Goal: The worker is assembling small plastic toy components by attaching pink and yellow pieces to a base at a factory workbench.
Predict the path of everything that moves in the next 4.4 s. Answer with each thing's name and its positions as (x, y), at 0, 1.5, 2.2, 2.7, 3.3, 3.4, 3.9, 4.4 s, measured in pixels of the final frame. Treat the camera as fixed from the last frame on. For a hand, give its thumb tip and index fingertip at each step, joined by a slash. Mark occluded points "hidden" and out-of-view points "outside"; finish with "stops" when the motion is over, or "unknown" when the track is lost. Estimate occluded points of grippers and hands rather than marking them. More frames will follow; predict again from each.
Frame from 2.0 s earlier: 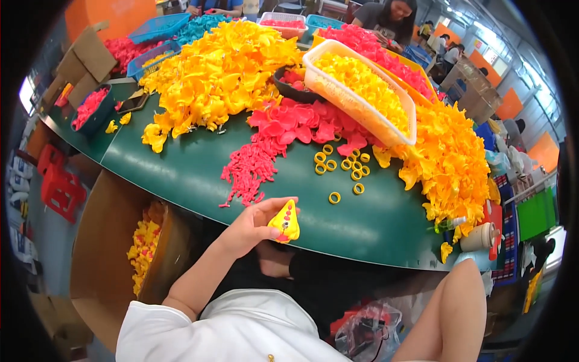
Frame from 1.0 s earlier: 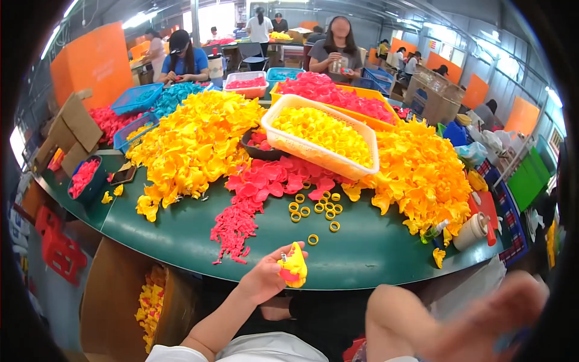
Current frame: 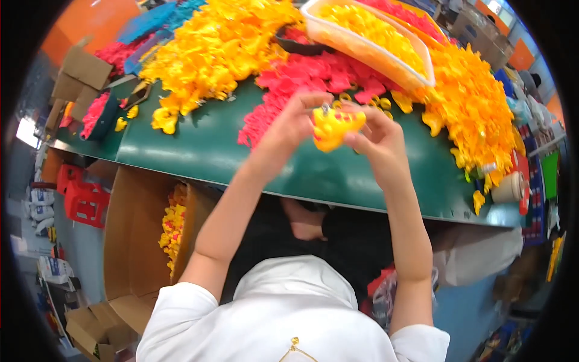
yellow toy with pink spikes: (335, 127) (389, 168) (371, 153) (317, 168) (285, 196) (286, 197) hidden hidden
left hand: (320, 126)/(333, 101) (352, 199)/(357, 166) (343, 190)/(349, 172) (325, 164)/(324, 145) (297, 182)/(296, 186) (300, 186)/(296, 187) (167, 220)/(161, 223) (324, 131)/(328, 124)
right hand: (343, 143)/(344, 116) (380, 181)/(388, 156) (360, 162)/(369, 138) (312, 181)/(331, 143) (291, 218)/(308, 216) (291, 218)/(309, 217) (379, 110)/(382, 101) (392, 108)/(394, 102)

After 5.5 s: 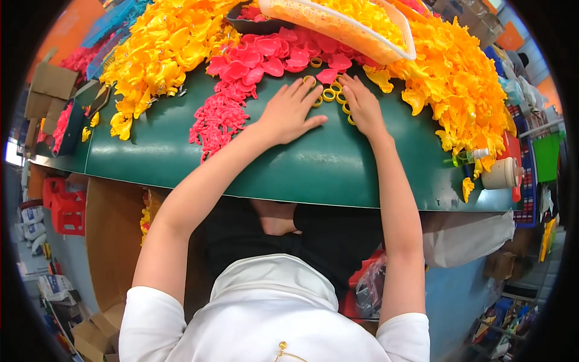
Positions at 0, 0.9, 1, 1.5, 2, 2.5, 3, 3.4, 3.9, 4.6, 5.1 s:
bunch of yellow rings: (331, 94) (300, 137) stops
yellow toy half shell: hidden hidden hidden hidden hidden (279, 183) (292, 192) (286, 189) (287, 189) (254, 201) (267, 202)
pink oval plastic piece: hidden (337, 75) (332, 75) (344, 73) (348, 80) (324, 161) (309, 184) (294, 182) (293, 180) (258, 190) (263, 191)
left hand: (322, 120)/(317, 87) (204, 89)/(200, 75) (189, 72)/(188, 60) (190, 40)/(187, 40) (177, 52)/(163, 67) (269, 200)/(270, 193) (283, 207)/(284, 197) (283, 206)/(285, 193) (284, 204)/(286, 192) (252, 213)/(256, 202) (264, 215)/(259, 209)
right hand: (343, 89)/(339, 80) (330, 76)/(339, 72) (324, 79)/(332, 74) (342, 79)/(342, 67) (348, 79)/(346, 72) (323, 160)/(322, 150) (315, 181)/(311, 174) (299, 184)/(295, 174) (302, 187)/(295, 174) (250, 156)/(242, 148) (260, 158)/(255, 149)

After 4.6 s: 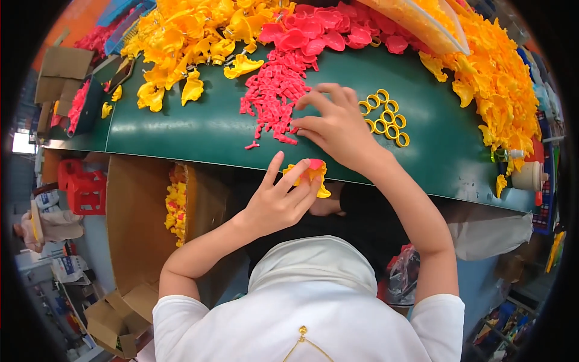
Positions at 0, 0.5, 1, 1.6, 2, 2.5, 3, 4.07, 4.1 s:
yellow toy half shell: (309, 180) (324, 182) (341, 174) (361, 179) (355, 178) (358, 178) (361, 178) (359, 190) (360, 186)
pink oval plastic piece: (314, 168) (320, 170) (336, 164) (355, 171) (358, 169) (360, 169) (361, 170) (350, 182) (351, 178)
small pink spike strip: hidden (300, 127) (368, 163) (379, 172) (366, 174) (370, 172) stops
left hand: (306, 193)/(312, 182) (320, 196)/(316, 190) (327, 189)/(337, 179) (350, 193)/(357, 183) (353, 192)/(358, 182) (354, 192)/(362, 180) (354, 193)/(362, 182) (352, 177)/(369, 169) (349, 171)/(369, 166)
right hand: (308, 132)/(301, 123) (320, 134)/(315, 125) (376, 167)/(375, 159) (385, 180)/(386, 171) (371, 186)/(373, 174) (373, 183)/(374, 177) (374, 181)/(377, 170) (382, 185)/(380, 176) (385, 180)/(382, 172)

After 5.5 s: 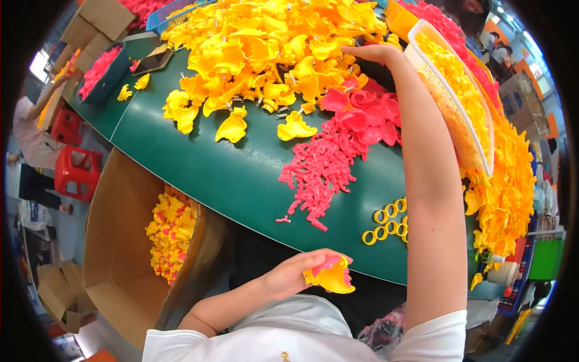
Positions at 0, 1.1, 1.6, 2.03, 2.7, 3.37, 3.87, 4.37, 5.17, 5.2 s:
yellow toy half shell: (332, 276) (355, 265) (372, 254) (374, 270) (367, 279) (379, 272) (386, 259) (386, 264) (377, 271) (377, 272)
pink oval plastic piece: (326, 263) (352, 252) (370, 238) (377, 257) (372, 266) (366, 272) (384, 277) (384, 281) hidden hidden
small pink spike strip: (346, 275) (371, 262) (384, 252) (383, 271) (376, 283) (385, 259) (391, 253) (393, 259) (378, 265) (378, 266)
small metal pin: hidden hidden (409, 245) (389, 263) (381, 270) (374, 252) (379, 265) (383, 271) (389, 274) (390, 274)
yellow toy half shell: (458, 178) (458, 178) (458, 178) (458, 178) (458, 178) (445, 217) (405, 266) (406, 269) (389, 263) (390, 263)
left hand: (323, 256)/(347, 261) (352, 245)/(368, 247) (365, 234)/(376, 229) (377, 257)/(380, 248) (375, 262)/(375, 259) (367, 252)/(379, 254) (385, 276)/(390, 229) (391, 283)/(394, 233) (378, 275)/(383, 244) (377, 274)/(382, 249)
right hand: (342, 40)/(356, 59) (399, 151)/(402, 153) (404, 248)/(405, 237) (391, 265)/(390, 258) (387, 271)/(388, 266) (449, 220)/(451, 209) (390, 282)/(408, 248) (384, 284)/(402, 253) (369, 287)/(390, 259) (369, 289)/(390, 261)

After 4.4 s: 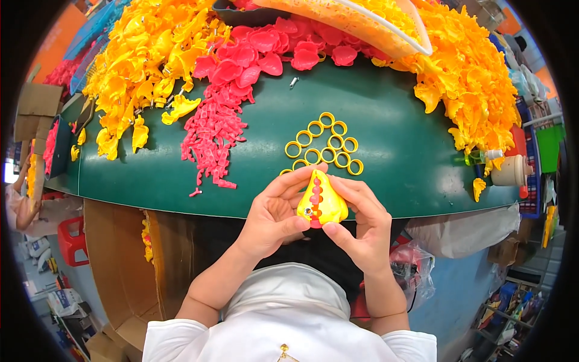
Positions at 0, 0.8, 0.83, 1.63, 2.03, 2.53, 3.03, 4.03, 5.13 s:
yellow toy half shell: (308, 202) (310, 214) (310, 214) (371, 161) (357, 166) (297, 208) (171, 227) hidden hidden
small pink spike strip: (316, 194) (308, 206) (308, 207) (383, 151) (358, 158) (299, 201) hidden hidden hidden
small metal pin: (308, 212) (328, 212) (328, 212) (398, 156) (377, 163) (318, 203) hidden hidden hidden
yellow toy half shell: (332, 201) (315, 199) (315, 199) (372, 151) (361, 155) (301, 199) (169, 221) hidden hidden
yellow half shell with metal pin: (139, 135) (139, 135) (139, 135) (139, 135) (139, 135) (139, 135) (139, 135) (136, 135) (327, 204)
pink oval plastic piece: hidden hidden hidden hidden hidden hidden (265, 65) (266, 69) (348, 203)
left hand: (310, 224)/(311, 163) (311, 218)/(306, 180) (309, 217)/(306, 186) (321, 214)/(319, 186) (320, 214)/(325, 202) (287, 194)/(303, 182) (138, 218)/(162, 224) (179, 124)/(173, 118) (318, 229)/(324, 216)
right hand: (321, 227)/(330, 182) (312, 235)/(320, 194) (312, 237)/(319, 197) (370, 174)/(384, 148) (352, 179)/(369, 152) (292, 233)/(312, 192) (193, 226)/(189, 213) (274, 77)/(265, 65) (355, 201)/(357, 197)

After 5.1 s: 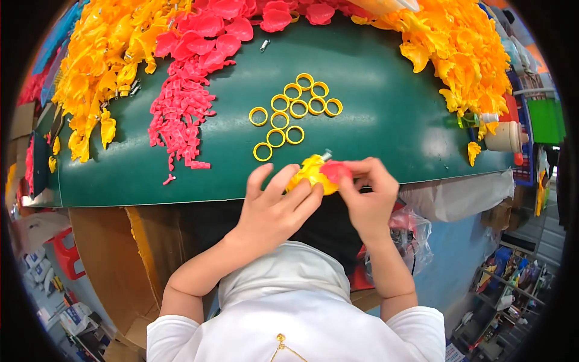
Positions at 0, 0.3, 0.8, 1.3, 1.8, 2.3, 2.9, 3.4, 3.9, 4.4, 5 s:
yellow half shell with metal pin: (312, 175) (307, 176) (302, 172) (306, 194) (323, 177) (322, 178) (320, 176) (322, 176) (325, 177) (318, 178) (309, 175)
pink oval plastic piece: (336, 171) (334, 162) (311, 167) (312, 179) (318, 167) (307, 164) (308, 171) (308, 173) (310, 174) (302, 175) (291, 172)
yellow toy half shell: hidden hidden hidden hidden hidden (353, 31) (321, 58) (321, 58) (321, 58) (320, 56) (338, 53)
pink oval plastic piece: hidden hidden hidden hidden hidden (347, 13) (300, 61) (300, 61) (300, 61) (300, 61) hidden
yellow toy half shell: (416, 54) (416, 54) (416, 54) (416, 54) (416, 54) (416, 54) (416, 54) (405, 63) (394, 83) (400, 80) (400, 80)
left hand: (305, 203)/(310, 188) (309, 199)/(307, 187) (304, 196)/(308, 187) (295, 206)/(301, 197) (310, 196)/(315, 185) (316, 194)/(324, 185) (307, 192)/(309, 186) (308, 191)/(315, 184) (310, 192)/(315, 186) (300, 195)/(308, 188) (293, 188)/(300, 181)
right hand: (343, 169)/(344, 164) (342, 162)/(345, 154) (318, 171)/(324, 166) (322, 185)/(313, 171) (349, 23)/(349, 19) (360, 47)/(363, 39) (351, 53)/(359, 45) (414, 76)/(418, 56) (399, 82)/(405, 77) (318, 66)/(321, 56) (271, 44)/(266, 38)

